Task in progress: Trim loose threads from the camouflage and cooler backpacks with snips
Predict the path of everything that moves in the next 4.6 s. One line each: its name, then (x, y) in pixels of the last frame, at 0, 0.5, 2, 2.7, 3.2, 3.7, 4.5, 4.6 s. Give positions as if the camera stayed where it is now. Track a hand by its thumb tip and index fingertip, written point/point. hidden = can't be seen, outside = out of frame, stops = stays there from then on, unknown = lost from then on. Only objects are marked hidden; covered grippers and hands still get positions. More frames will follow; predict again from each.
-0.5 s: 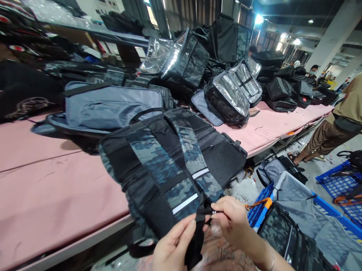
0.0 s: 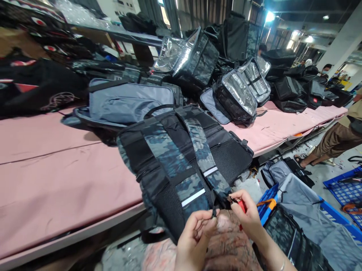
camouflage backpack: (182, 160) (183, 158) (180, 164) (184, 165) (183, 168) (184, 166) (183, 159) (182, 160)
red-handled thread snips: (239, 203) (234, 200) (220, 205) (220, 195) (209, 206) (210, 220) (198, 218) (202, 213)
left hand: (213, 219)/(211, 218) (215, 219)/(218, 215) (191, 233)/(187, 231) (177, 251)/(178, 226) outside/(141, 251) (170, 245)/(171, 256) (180, 239)/(177, 235) (173, 238)/(173, 231)
right hand: (231, 206)/(229, 202) (227, 197)/(228, 203) (201, 207)/(204, 207) (205, 197)/(206, 197) (198, 208)/(201, 215) (198, 231)/(194, 217) (185, 226)/(186, 222) (195, 221)/(192, 206)

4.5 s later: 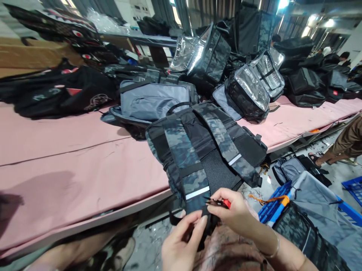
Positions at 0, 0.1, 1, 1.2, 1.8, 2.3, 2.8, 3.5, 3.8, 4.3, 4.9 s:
red-handled thread snips: (219, 202) (223, 198) (222, 208) (227, 203) (218, 207) (222, 202) (211, 202) (216, 212) (220, 209) (256, 174) (230, 193)
left hand: (205, 219)/(202, 216) (200, 217)/(198, 212) (196, 219)/(193, 211) (193, 218)/(194, 214) (201, 218)/(199, 210) (205, 220)/(205, 215) (203, 222)/(203, 221) (205, 225)/(205, 224) (207, 223)/(208, 226) (175, 210)/(170, 203) (196, 212)/(182, 188)
right hand: (209, 209)/(209, 205) (218, 205)/(214, 192) (223, 210)/(216, 209) (222, 206)/(217, 202) (220, 208)/(214, 209) (209, 212)/(204, 198) (202, 207)/(199, 205) (225, 207)/(217, 208) (226, 206)/(219, 207) (250, 174)/(248, 168) (217, 191)/(223, 198)

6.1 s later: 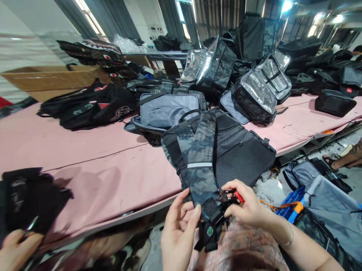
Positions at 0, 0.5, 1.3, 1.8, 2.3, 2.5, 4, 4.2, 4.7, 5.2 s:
camouflage backpack: (216, 160) (215, 162) (216, 162) (223, 165) (219, 166) (216, 166) (213, 162) stops
red-handled thread snips: (234, 196) (283, 166) (253, 204) (230, 217) (234, 213) (227, 216) (200, 213) (198, 215) (190, 227) (192, 232)
left hand: (200, 207)/(187, 192) (178, 211)/(175, 202) (211, 212)/(204, 214) (111, 250)/(113, 245) outside/(108, 269) (132, 246)/(137, 248) (180, 241)/(186, 233) (176, 246)/(177, 238) (167, 242)/(172, 237) (176, 245)/(178, 237)
right hand: (222, 209)/(221, 193) (280, 165)/(279, 163) (249, 206)/(242, 204) (237, 218)/(220, 205) (230, 217)/(227, 203) (222, 220)/(218, 212) (182, 225)/(187, 230) (183, 224)/(187, 228) (199, 225)/(189, 221) (198, 225)/(191, 226)

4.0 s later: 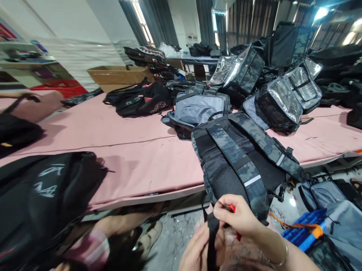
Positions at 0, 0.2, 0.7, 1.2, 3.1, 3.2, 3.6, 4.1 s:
camouflage backpack: (240, 162) (240, 163) (239, 163) (240, 163) (248, 179) (245, 182) (237, 165) (238, 163)
red-handled thread snips: (227, 207) (224, 208) (217, 218) (219, 222) hidden (319, 215) (286, 171) (227, 212)
left hand: (209, 228)/(212, 222) (204, 232)/(202, 225) (200, 225)/(201, 223) (205, 231)/(204, 224) (181, 186)/(183, 182) (178, 197)/(179, 192) (198, 211)/(202, 204) (209, 206)/(210, 207)
right hand: (212, 213)/(215, 219) (211, 213)/(214, 218) (225, 218)/(216, 212) (224, 218)/(218, 217) unknown

